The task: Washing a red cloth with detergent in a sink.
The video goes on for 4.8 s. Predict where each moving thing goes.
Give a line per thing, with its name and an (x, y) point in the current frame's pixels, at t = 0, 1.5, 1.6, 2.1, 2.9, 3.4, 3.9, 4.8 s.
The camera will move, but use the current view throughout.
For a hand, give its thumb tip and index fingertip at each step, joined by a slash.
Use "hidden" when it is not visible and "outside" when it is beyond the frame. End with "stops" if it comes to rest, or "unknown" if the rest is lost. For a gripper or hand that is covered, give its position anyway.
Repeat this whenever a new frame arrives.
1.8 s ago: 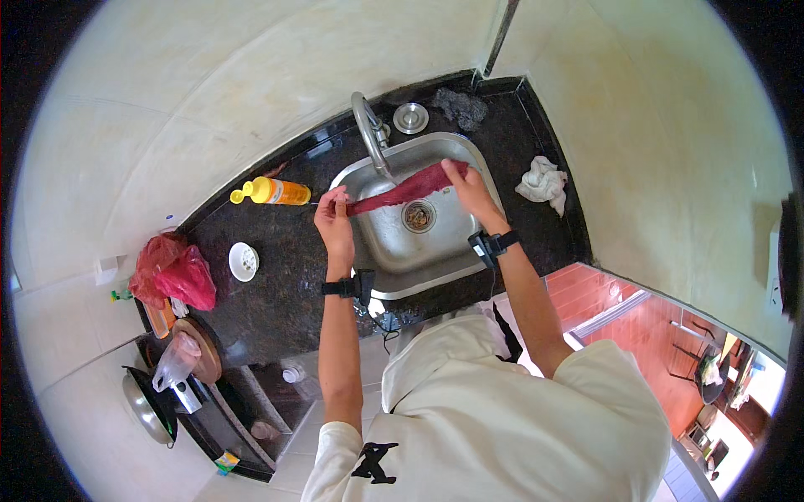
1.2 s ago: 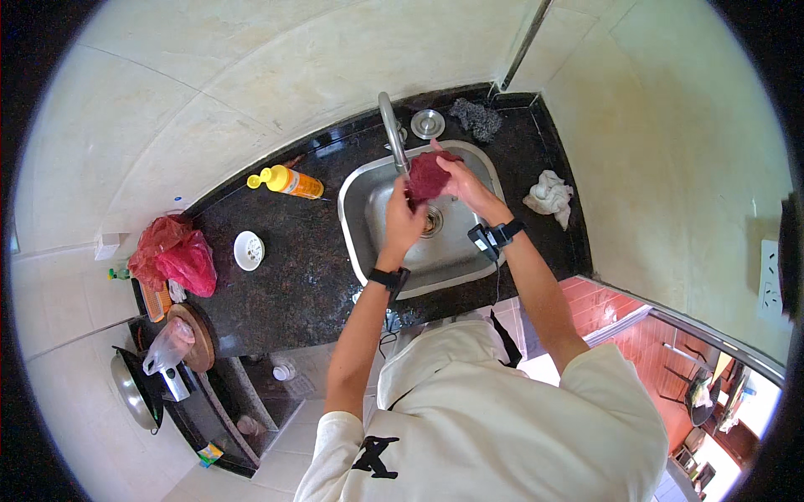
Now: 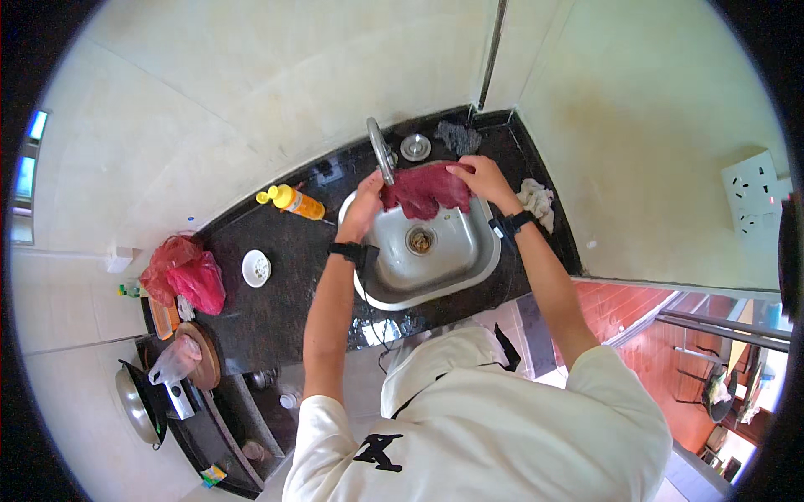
dark red cloth: (425, 190) (384, 206) (382, 207) (368, 218) (358, 223) (365, 226) (369, 220) (418, 209)
left hand: (385, 173)/(398, 176) (343, 193)/(354, 199) (340, 195)/(351, 200) (322, 206)/(333, 209) (314, 215)/(325, 217) (316, 219)/(328, 219) (324, 217)/(336, 220) (406, 208)/(408, 202)
right hand: (450, 170)/(461, 174) (420, 177)/(419, 151) (418, 177)/(416, 153) (398, 177)/(394, 173) (391, 192)/(381, 176) (390, 193)/(390, 186) (394, 182)/(391, 176) (413, 170)/(408, 169)

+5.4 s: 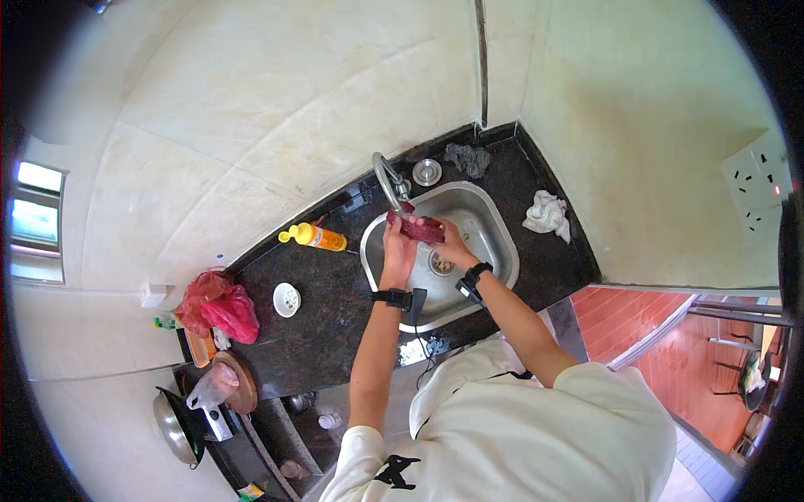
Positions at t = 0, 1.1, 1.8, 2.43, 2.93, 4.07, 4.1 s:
dark red cloth: (421, 228) (426, 245) (424, 251) (417, 246) (414, 240) (418, 247) (419, 247)
left hand: (395, 216)/(401, 213) (407, 238)/(421, 236) (405, 231)/(420, 230) (388, 243)/(406, 231) (432, 248)/(419, 229) (425, 255)/(418, 249) (426, 255)/(420, 250)
right hand: (426, 249)/(431, 218) (425, 222)/(415, 234) (416, 233)/(415, 224) (422, 208)/(417, 217) (396, 232)/(394, 231) (419, 209)/(421, 220) (422, 209)/(424, 220)

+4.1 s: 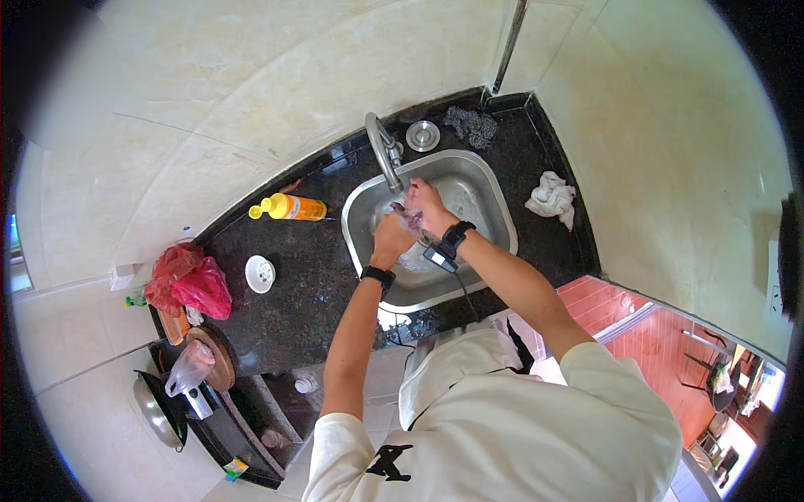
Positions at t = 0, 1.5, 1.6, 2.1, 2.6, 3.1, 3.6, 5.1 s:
dark red cloth: (408, 217) (408, 210) (406, 212) (412, 197) (418, 200) (425, 197) (423, 210) (436, 204)
left hand: (415, 226)/(408, 219) (401, 213)/(397, 200) (396, 211)/(393, 202) (365, 202)/(378, 192) (368, 205)/(376, 196) (380, 210)/(388, 203) (410, 208)/(419, 210) (398, 190)/(408, 190)
right hand: (414, 175)/(416, 187) (421, 198)/(418, 189) (418, 198)/(415, 189) (441, 182)/(426, 177) (461, 172)/(430, 170) (440, 178)/(427, 175) (434, 178)/(415, 173) (486, 198)/(486, 191)

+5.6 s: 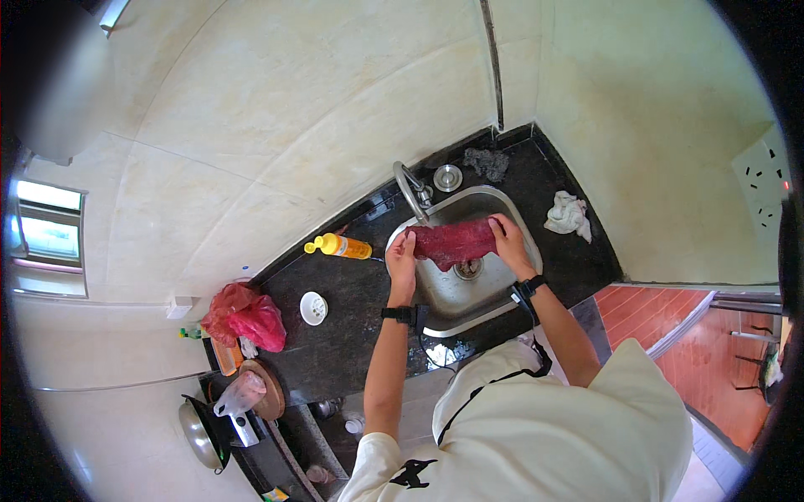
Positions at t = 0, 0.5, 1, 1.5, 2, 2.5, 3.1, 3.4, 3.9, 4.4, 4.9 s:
dark red cloth: (452, 241) (434, 251) (444, 250) (425, 240) (435, 239) (449, 245) (446, 237) (445, 246) (447, 238) (443, 232) (446, 241)
left hand: (411, 233)/(419, 230) (409, 244)/(414, 236) (424, 237)/(433, 234) (397, 236)/(416, 228) (428, 231)/(429, 226) (442, 232)/(446, 232) (460, 233)/(453, 235) (458, 240)/(455, 246) (428, 225)/(431, 215) (444, 233)/(429, 217) (432, 227)/(439, 233)
right hand: (492, 220)/(491, 217) (435, 217)/(428, 222) (438, 231)/(434, 222) (447, 223)/(435, 230) (442, 214)/(433, 227) (458, 224)/(440, 237) (465, 224)/(437, 233) (462, 235)/(445, 238) (445, 234)/(442, 218) (443, 214)/(437, 222) (442, 264)/(436, 238)

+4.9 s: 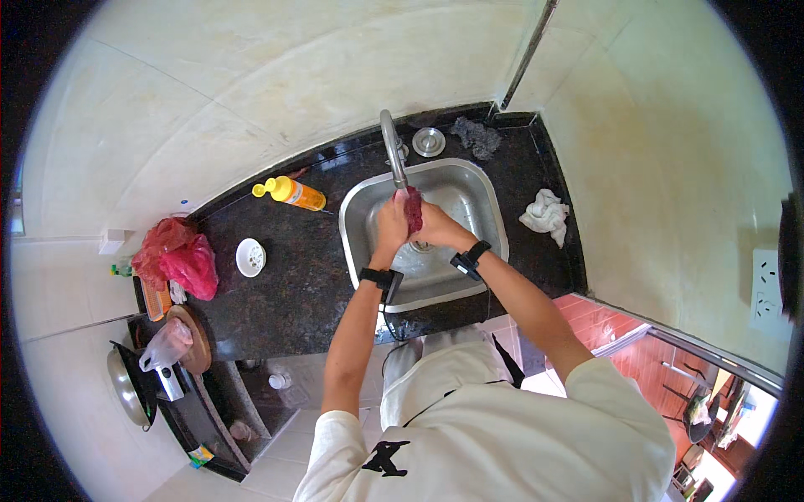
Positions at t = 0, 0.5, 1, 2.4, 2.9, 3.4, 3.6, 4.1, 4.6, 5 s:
left hand: (402, 191)/(406, 199) (412, 225)/(395, 179) (416, 221)/(404, 209) (420, 224)/(416, 221) (411, 224)/(404, 216) (409, 228)/(405, 210) (413, 222)/(408, 200) (420, 226)/(414, 219) (411, 227)/(406, 220) (414, 216)/(409, 214)
right hand: (404, 234)/(403, 204) (414, 227)/(419, 217) (424, 211)/(423, 209) (414, 215)/(417, 198) (423, 223)/(428, 212) (418, 225)/(416, 206) (417, 211)/(408, 196) (420, 208)/(416, 197) (423, 221)/(428, 213) (425, 231)/(433, 222)

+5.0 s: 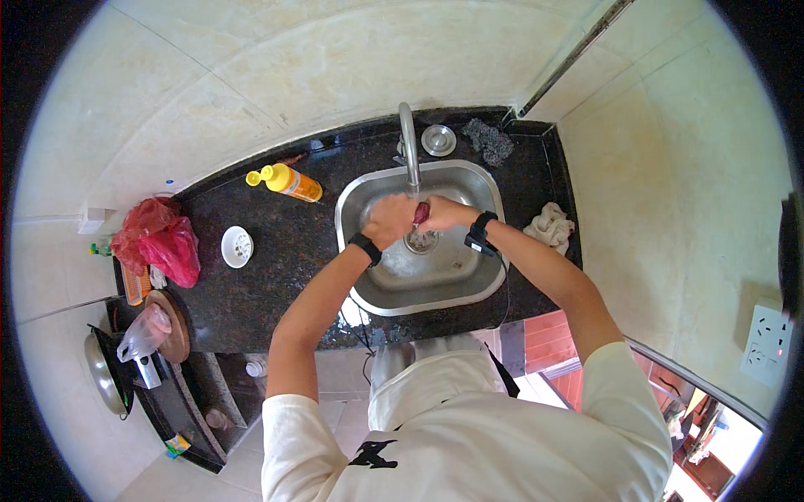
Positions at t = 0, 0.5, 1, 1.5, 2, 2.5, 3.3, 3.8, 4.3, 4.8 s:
dark red cloth: (421, 213) (419, 200) (406, 192) (417, 199) (430, 193) (422, 204) (435, 200) (442, 209) (429, 195) (424, 214)
left hand: (412, 216)/(407, 213) (419, 209)/(414, 186) (384, 192)/(392, 189) (387, 205)/(399, 190) (397, 197)/(404, 187) (414, 212)/(413, 202) (392, 187)/(404, 182) (398, 192)/(402, 176) (383, 192)/(387, 188) (388, 197)/(384, 179)
right hand: (422, 233)/(432, 224) (421, 212)/(422, 193) (411, 197)/(411, 183) (442, 174)/(430, 171) (458, 175)/(437, 172) (420, 194)/(416, 175) (473, 194)/(458, 186) (482, 199)/(456, 181) (456, 193)/(453, 185) (467, 209)/(467, 189)

